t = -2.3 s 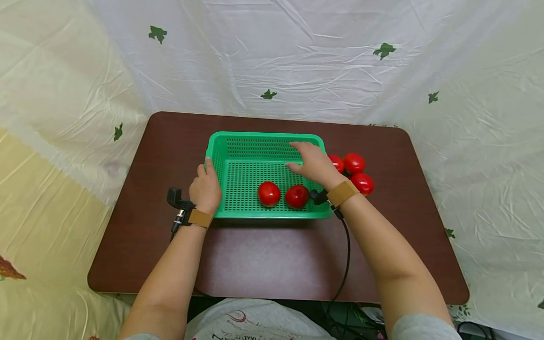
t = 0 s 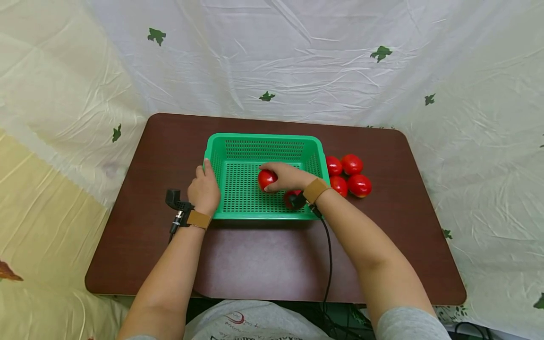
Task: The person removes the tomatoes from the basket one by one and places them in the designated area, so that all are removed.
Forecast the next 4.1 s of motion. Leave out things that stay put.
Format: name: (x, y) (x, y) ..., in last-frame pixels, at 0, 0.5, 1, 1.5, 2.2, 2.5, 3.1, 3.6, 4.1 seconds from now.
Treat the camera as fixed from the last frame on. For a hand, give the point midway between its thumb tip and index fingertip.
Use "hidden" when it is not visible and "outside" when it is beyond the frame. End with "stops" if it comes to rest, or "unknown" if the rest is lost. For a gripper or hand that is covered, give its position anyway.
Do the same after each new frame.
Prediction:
red tomato: (268, 179) (284, 168) (298, 163) (325, 162) (355, 174) (357, 185) (349, 195) (345, 202) (344, 206)
right hand: (271, 178) (286, 166) (300, 161) (328, 159) (358, 170) (362, 182) (354, 192) (351, 199) (350, 204)

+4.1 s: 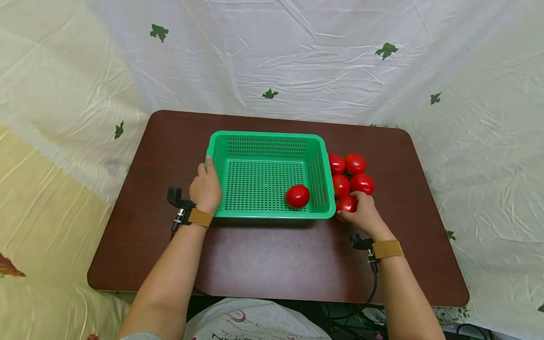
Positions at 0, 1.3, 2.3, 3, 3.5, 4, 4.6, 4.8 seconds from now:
right hand: (353, 203) (354, 202) (352, 171) (326, 158) (310, 167) (297, 182) (298, 194) (298, 189)

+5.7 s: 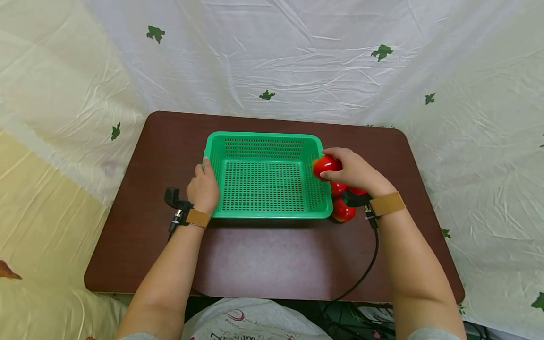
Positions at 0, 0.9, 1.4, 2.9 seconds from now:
red tomato: (326, 168) (376, 185) (374, 196) (365, 203)
right hand: (330, 163) (381, 179) (380, 191) (369, 198)

